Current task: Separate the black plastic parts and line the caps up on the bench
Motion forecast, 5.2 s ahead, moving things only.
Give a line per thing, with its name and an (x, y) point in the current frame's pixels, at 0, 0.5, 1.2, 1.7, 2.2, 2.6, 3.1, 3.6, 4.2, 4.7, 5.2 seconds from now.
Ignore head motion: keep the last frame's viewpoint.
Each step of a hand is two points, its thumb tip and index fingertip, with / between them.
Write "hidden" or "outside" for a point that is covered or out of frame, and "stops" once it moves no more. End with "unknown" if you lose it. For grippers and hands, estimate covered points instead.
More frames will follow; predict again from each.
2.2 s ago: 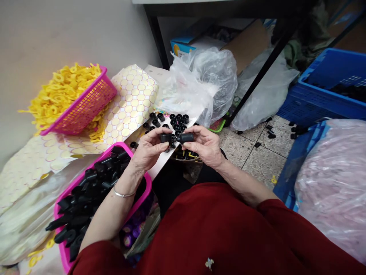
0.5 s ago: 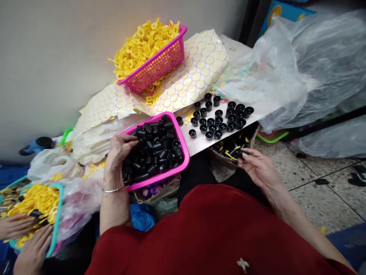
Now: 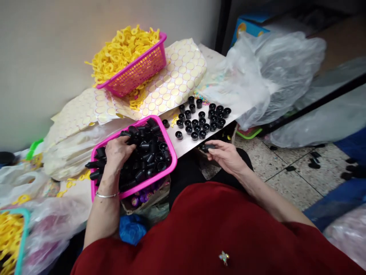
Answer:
black plastic cap: (209, 147) (188, 150) (219, 131) (230, 124) (225, 119) hidden hidden hidden hidden hidden hidden
black plastic cap: (131, 141) (174, 152) (187, 154) (198, 154) (188, 147) (189, 140) (187, 139) (189, 142) stops
left hand: (134, 145)/(132, 142) (179, 158)/(178, 150) (198, 158)/(196, 148) (207, 151)/(198, 143) (199, 142)/(173, 135) (201, 135)/(176, 128) (199, 134)/(176, 128) (196, 136)/(192, 138) stops
right hand: (209, 150)/(207, 144) (187, 159)/(182, 146) (192, 162)/(185, 144) (226, 125)/(228, 116) (213, 131)/(230, 108) (202, 131)/(220, 106) (201, 131)/(215, 102) (192, 106)/(191, 108) (194, 98)/(192, 101) (213, 143)/(212, 145) (201, 108)/(202, 112)

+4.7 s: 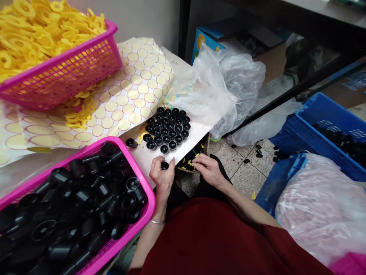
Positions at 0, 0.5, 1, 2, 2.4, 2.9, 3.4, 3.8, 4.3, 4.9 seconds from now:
black plastic cap: (165, 166) (165, 165) (166, 165) (139, 232) outside (130, 250) (124, 207) (122, 186) (138, 191) (144, 194)
black plastic cap: (133, 185) (133, 185) (133, 185) (133, 196) (134, 203) (149, 228) (173, 189) (169, 192) (166, 196) (159, 202)
left hand: (171, 158)/(167, 162) (171, 158)/(168, 162) (171, 158)/(168, 162) (186, 234)/(180, 235) outside (68, 261)/(137, 207) (118, 201)/(128, 184) (131, 190)/(128, 180) (147, 204)/(139, 186) (158, 201)/(149, 184)
right hand: (193, 163)/(191, 165) (174, 122)/(175, 126) (172, 121)/(172, 122) (137, 201)/(131, 204) (133, 225)/(125, 198) (152, 250)/(141, 220) (173, 197)/(170, 181) (172, 198)/(167, 181) (166, 206)/(159, 184) (147, 218)/(138, 186)

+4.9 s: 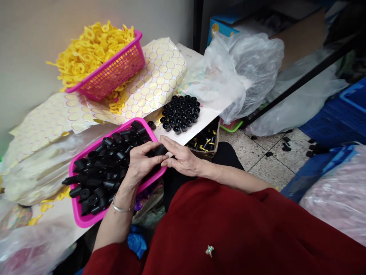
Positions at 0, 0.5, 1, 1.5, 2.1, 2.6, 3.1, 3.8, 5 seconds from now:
black plastic cap: (158, 150) (155, 149) (181, 146) (183, 149) (194, 142) (208, 143) (210, 146) (202, 146) (211, 145)
black plastic cap: (168, 154) (207, 109) (203, 108) stops
black plastic tube part: hidden hidden hidden hidden hidden hidden (101, 144) (131, 147) hidden
left hand: (168, 156)/(162, 146) (161, 154)/(149, 127) (186, 151)/(157, 124) (190, 156)/(167, 131) (148, 155)/(141, 152) (131, 149)/(133, 145) (110, 142)/(111, 140) (136, 150)/(127, 140) (49, 191)/(44, 192)
right hand: (160, 163)/(154, 144) (204, 111)/(203, 107) (177, 152)/(172, 143) (179, 155)/(176, 146) (195, 143)/(188, 137) (208, 147)/(207, 142) (210, 149)/(209, 143) (201, 151)/(200, 140) (210, 148)/(213, 140)

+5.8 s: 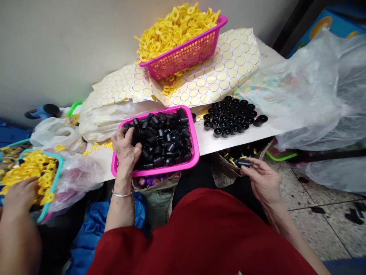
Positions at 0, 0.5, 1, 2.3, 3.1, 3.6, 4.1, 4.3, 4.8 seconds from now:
black plastic cap: (244, 163) (236, 162) (223, 154) (258, 124) stops
black plastic cap: hidden (139, 139) (206, 154) (166, 138) (208, 141) (247, 146) (249, 150) (253, 150) (257, 153)
black plastic cap: (194, 117) (194, 117) (194, 117) (194, 117) (194, 117) (201, 115) (210, 113) (215, 112) (228, 138)
left hand: (140, 143)/(137, 132) (150, 141)/(142, 135) (214, 167)/(210, 151) (170, 139)/(169, 134) (208, 136)/(200, 131) (198, 119)/(198, 113) unknown
right hand: (241, 165)/(246, 159) (232, 167)/(236, 156) (219, 162)/(219, 145) (244, 140)/(247, 134) (204, 144)/(202, 136) (250, 154)/(243, 140) (246, 158)/(249, 141) (249, 159)/(249, 142) (253, 161)/(259, 145)

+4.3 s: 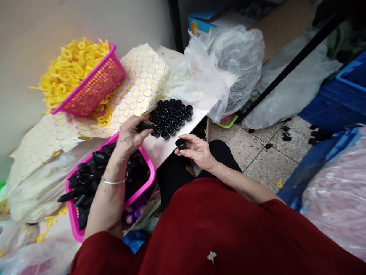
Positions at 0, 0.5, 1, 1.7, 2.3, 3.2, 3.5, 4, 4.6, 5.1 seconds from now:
black plastic cap: (181, 144) (182, 146) (189, 150) (195, 115) hidden hidden hidden hidden hidden hidden
black plastic cap: (145, 126) (160, 144) (178, 145) (185, 147) (191, 148) (183, 152) (199, 148) (202, 151) (166, 158) (172, 155)
black plastic tube part: hidden hidden hidden hidden hidden (149, 168) (99, 189) hidden hidden hidden
black plastic cap: hidden hidden hidden hidden hidden hidden hidden hidden (152, 164) (161, 163)
left hand: (151, 130)/(148, 123) (169, 149)/(164, 138) (184, 150)/(183, 145) (116, 166)/(113, 166) (141, 171)/(137, 163) (147, 174)/(147, 163) (105, 191)/(98, 182) (126, 165)/(124, 165) (157, 168)/(154, 162) (168, 167)/(166, 162)
right hand: (179, 153)/(177, 138) (179, 154)/(182, 138) (178, 156)/(177, 142) (191, 120)/(193, 114) (182, 144)/(184, 144) (177, 162)/(179, 148) (192, 152)/(195, 146) (194, 154)/(196, 149) (165, 167)/(160, 154) (169, 161)/(163, 151)

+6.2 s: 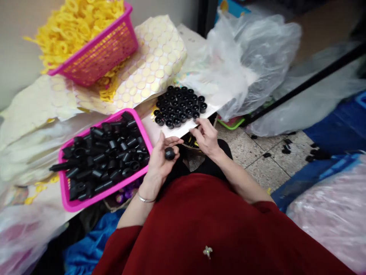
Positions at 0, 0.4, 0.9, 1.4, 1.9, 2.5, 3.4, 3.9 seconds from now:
black plastic cap: (170, 154) (186, 153) (201, 158) (190, 159) (193, 158) (191, 158) (190, 158) (154, 163)
black plastic cap: hidden hidden hidden hidden hidden hidden (106, 171) (130, 157)
left hand: (165, 127)/(179, 139) (170, 151)/(178, 149) (119, 162)/(124, 154) (124, 155)/(118, 149) (98, 175)/(94, 166) (105, 156)/(101, 150) (114, 173)/(112, 167) (123, 155)/(129, 148)
right hand: (189, 129)/(191, 119) (188, 152)/(185, 148) (200, 152)/(198, 155) (188, 163)/(186, 156) (189, 163)/(190, 156) (187, 163)/(189, 156) (187, 163)/(189, 156) (151, 171)/(148, 158)

